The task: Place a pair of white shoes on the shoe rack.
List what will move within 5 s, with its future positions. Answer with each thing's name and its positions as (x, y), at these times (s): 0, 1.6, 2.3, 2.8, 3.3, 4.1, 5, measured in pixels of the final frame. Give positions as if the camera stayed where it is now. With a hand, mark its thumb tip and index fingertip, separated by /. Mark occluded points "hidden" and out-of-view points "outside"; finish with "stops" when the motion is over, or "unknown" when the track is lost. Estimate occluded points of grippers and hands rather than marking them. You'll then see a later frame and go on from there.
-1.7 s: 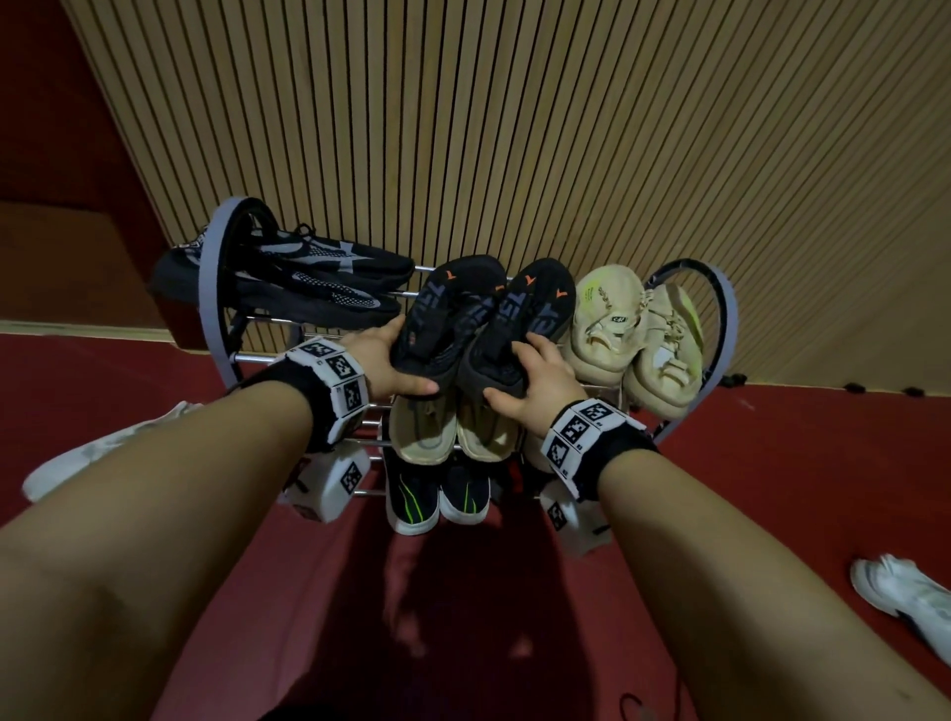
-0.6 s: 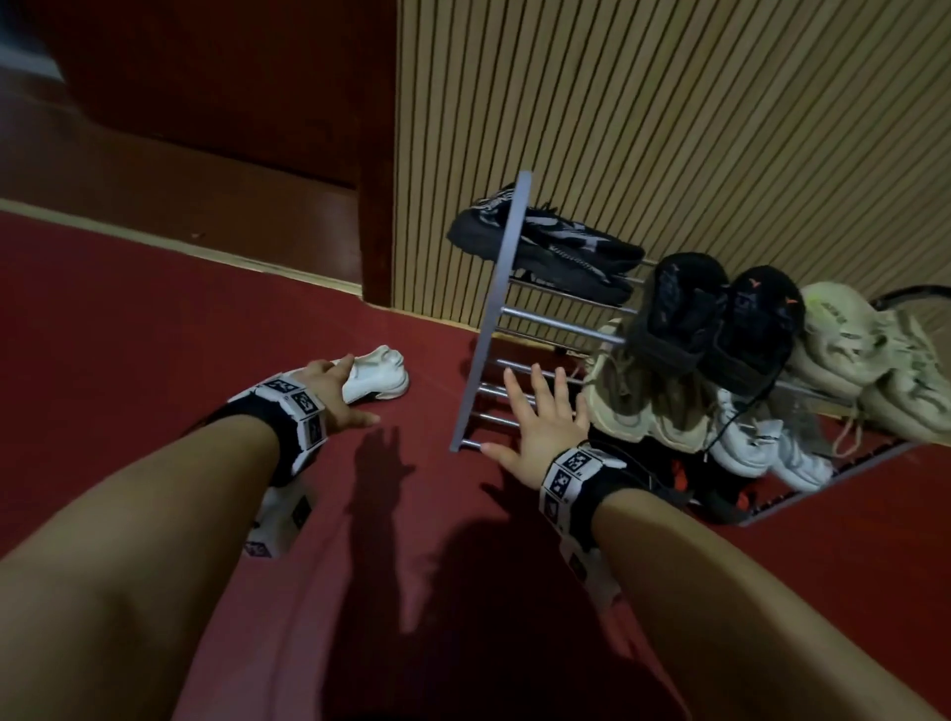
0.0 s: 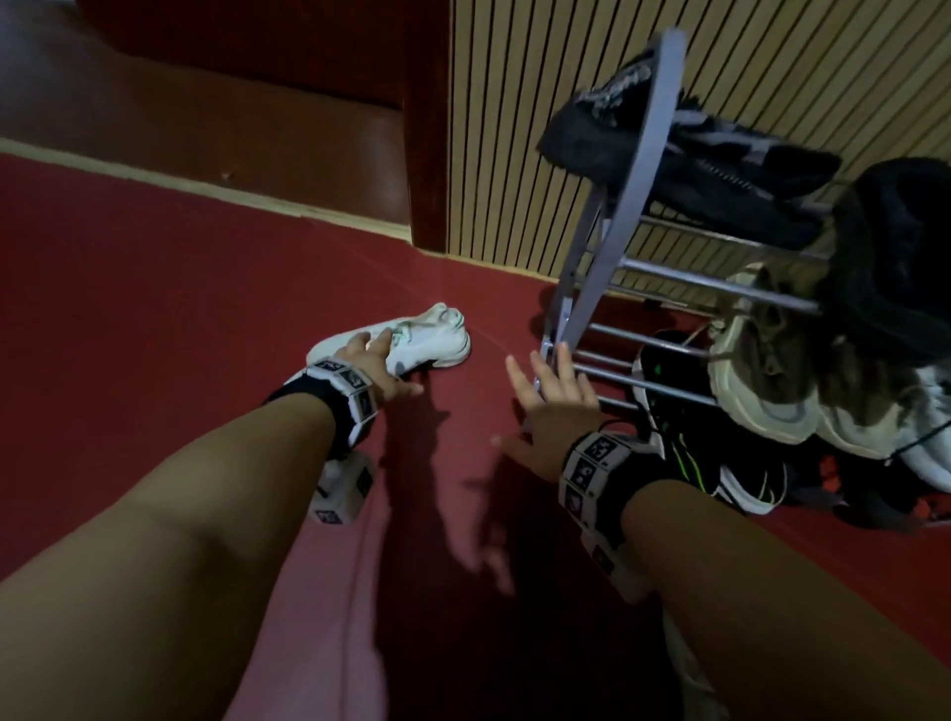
white shoe with green tag: (398, 342) (426, 422) (425, 432) (422, 446) (414, 453) (387, 385) outside
left hand: (419, 387)/(383, 326) (446, 467)/(458, 451) (400, 468)/(375, 432) (409, 528)/(384, 471) (402, 536)/(388, 472) (414, 473)/(348, 371) (780, 518)/(730, 252)
right hand: (478, 437)/(507, 363) (479, 471)/(510, 418) (432, 485)/(470, 434) (432, 499)/(476, 435) (399, 510)/(446, 435) (422, 462)/(446, 359) (832, 483)/outside

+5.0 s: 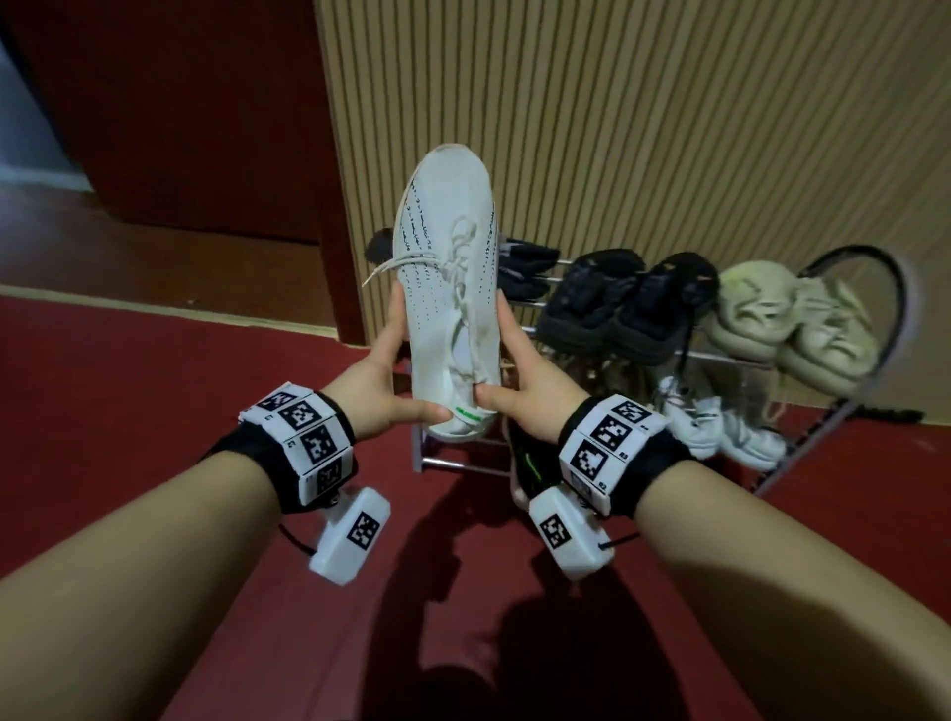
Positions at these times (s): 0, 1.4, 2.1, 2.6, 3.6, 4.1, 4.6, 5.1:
white shoe with green tag: (450, 291) outside outside outside outside outside outside outside
left hand: (449, 416)/(394, 280) outside outside outside outside outside outside outside
right hand: (467, 391)/(495, 281) outside outside outside outside outside outside outside

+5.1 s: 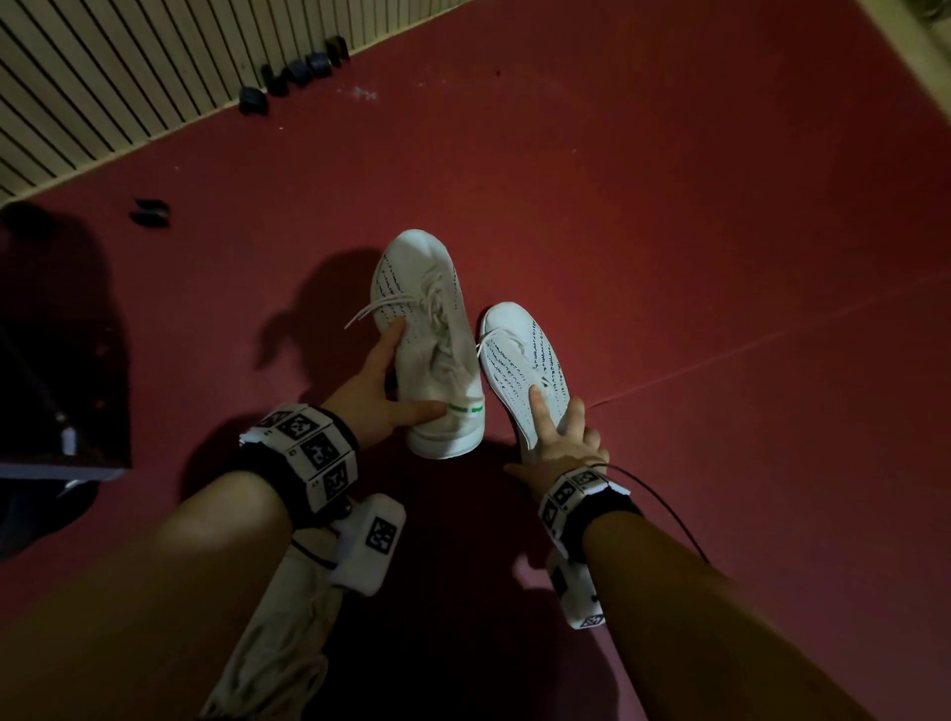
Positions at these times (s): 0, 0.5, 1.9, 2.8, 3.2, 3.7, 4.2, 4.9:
white shoe with green tag: (429, 342) (424, 355) outside hidden hidden hidden hidden hidden
white shoe with green tag: (528, 384) (531, 394) (123, 713) hidden hidden hidden hidden hidden
left hand: (439, 408)/(401, 318) (433, 426)/(395, 329) outside unknown
right hand: (506, 465)/(536, 386) (499, 438)/(544, 379) outside/(175, 580) unknown

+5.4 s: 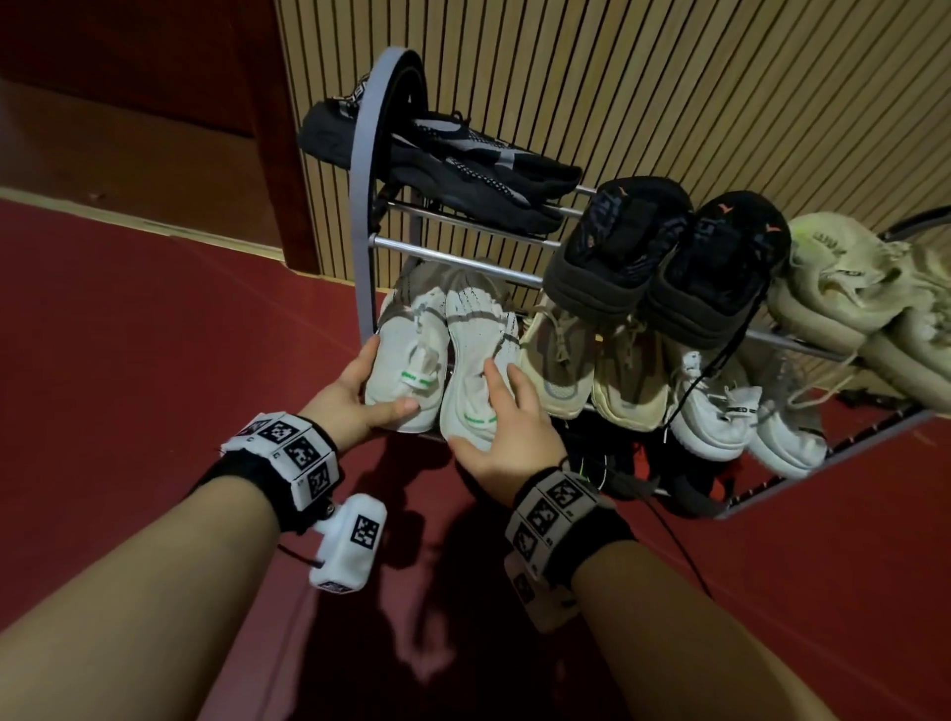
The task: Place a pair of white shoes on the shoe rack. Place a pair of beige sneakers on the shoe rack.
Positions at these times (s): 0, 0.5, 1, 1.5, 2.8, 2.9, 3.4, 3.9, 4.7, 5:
white shoe with green tag: (410, 349) (410, 343) (411, 343) (413, 342) (414, 333) (419, 328) stops
white shoe with green tag: (480, 361) (482, 350) (483, 349) (479, 349) (485, 343) (487, 336) stops
left hand: (417, 400)/(382, 329) (414, 392)/(378, 323) (424, 391)/(389, 325) (423, 397)/(382, 326) (399, 393)/(375, 332) (406, 386)/(383, 326) (405, 388)/(390, 325) (381, 394)/(421, 329) (411, 406)/(411, 335) (456, 423)/(441, 340)
right hand: (449, 435)/(484, 353) (443, 410)/(466, 335) (454, 416)/(477, 334) (451, 415)/(470, 339) (473, 410)/(486, 342) (481, 396)/(495, 336) (453, 437)/(477, 359) (506, 430)/(468, 343) (477, 431)/(478, 360) (549, 421)/(548, 349)

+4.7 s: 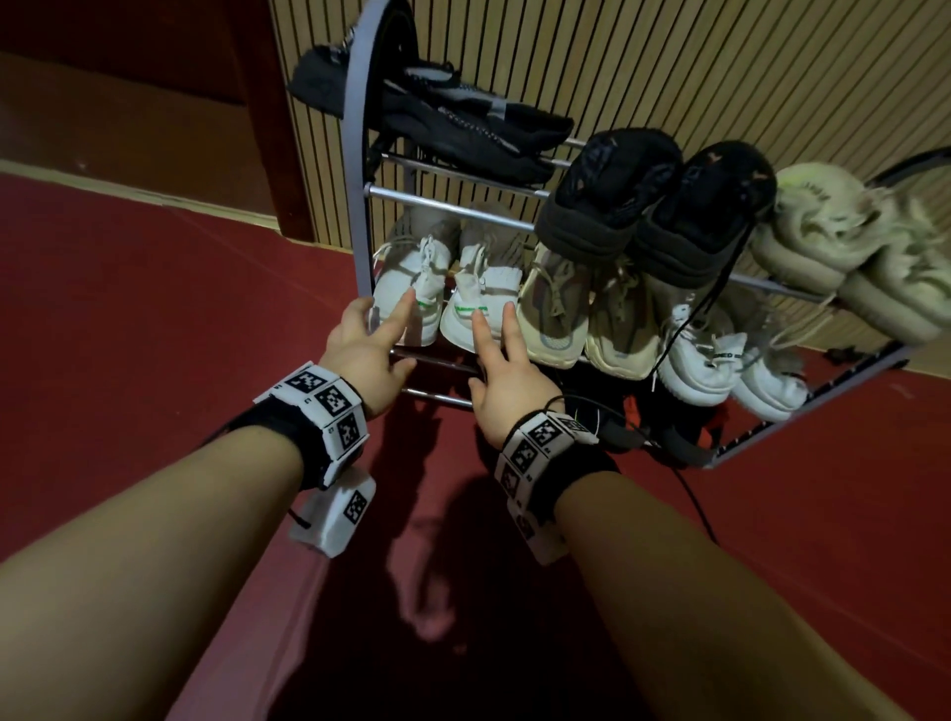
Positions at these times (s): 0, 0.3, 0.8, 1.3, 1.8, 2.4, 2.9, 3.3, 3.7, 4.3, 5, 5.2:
beige sneaker with grey-pink pattern: (624, 321) (624, 321) (624, 321) (624, 321) (624, 325) (646, 352) (659, 375) (704, 416) (693, 508) (599, 444) (479, 361) (456, 358)
left hand: (409, 355)/(408, 286) (453, 368)/(436, 289) (537, 381)/(513, 313) (540, 376)/(522, 309) (530, 372)/(505, 308) (551, 395)/(538, 330) (562, 375)/(547, 313) (626, 364)/(600, 301) (668, 433)/(625, 357) (608, 498)/(624, 367) (488, 381)/(450, 276) (468, 376)/(426, 272)
right hand: (473, 378)/(474, 310) (542, 365)/(541, 297) (684, 417)/(671, 350) (615, 355)/(663, 350) (621, 354)/(645, 350) (668, 411)/(674, 386) (676, 434)/(685, 415) (799, 475)/(772, 443) (835, 482)/(779, 447) (701, 360)/(684, 367) (581, 351)/(611, 355) (556, 345)/(589, 346)

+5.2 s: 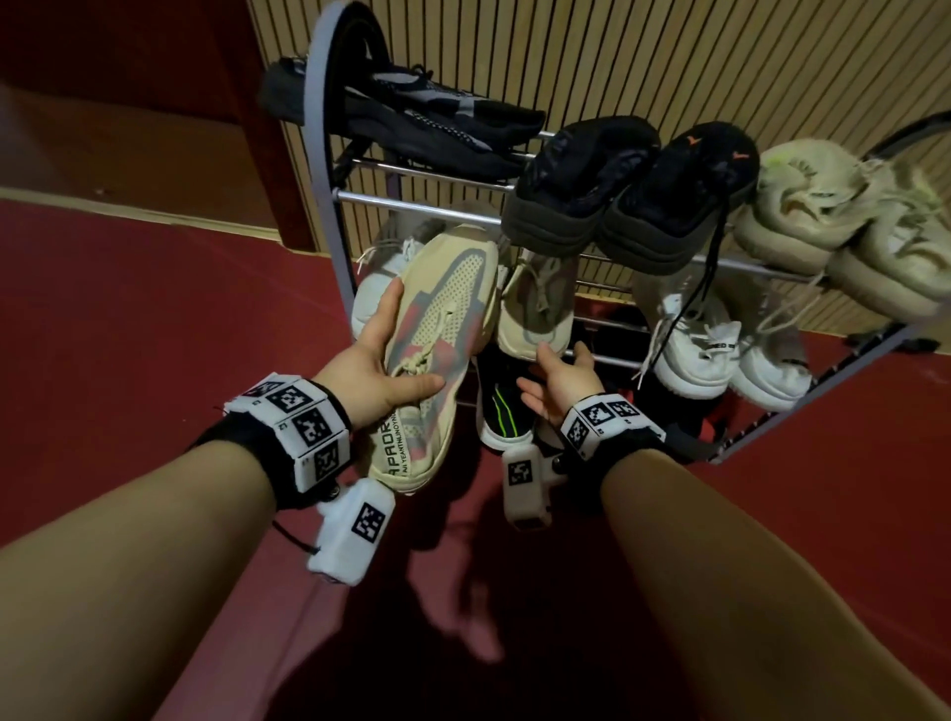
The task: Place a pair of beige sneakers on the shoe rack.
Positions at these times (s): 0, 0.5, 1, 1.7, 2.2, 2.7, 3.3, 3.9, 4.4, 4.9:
beige sneaker with grey-pink pattern: (431, 357) (468, 351) (501, 351) (496, 352) (542, 385) (545, 390) (542, 356) (536, 363) (532, 364) (543, 345)
beige sneaker with grey-pink pattern: (536, 305) (601, 331) (615, 340) (648, 375) (614, 427) (612, 431) (625, 441) (604, 440) (597, 447) (596, 447)
left hand: (440, 374)/(396, 273) (480, 360)/(429, 271) (517, 352)/(459, 268) (523, 369)/(483, 303) (531, 420)/(507, 341) (543, 426)/(506, 317) (532, 343)/(502, 293) (550, 340)/(524, 334) (543, 412)/(518, 349) (540, 419)/(507, 338)
right hand: (538, 341)/(575, 341) (642, 371)/(632, 353) (604, 390)/(650, 387) (756, 364)/(753, 356) (703, 339)/(688, 343) (696, 342)/(687, 355) (728, 357)/(733, 339) (707, 366)/(695, 327) (689, 368)/(678, 328) (688, 372)/(675, 334)

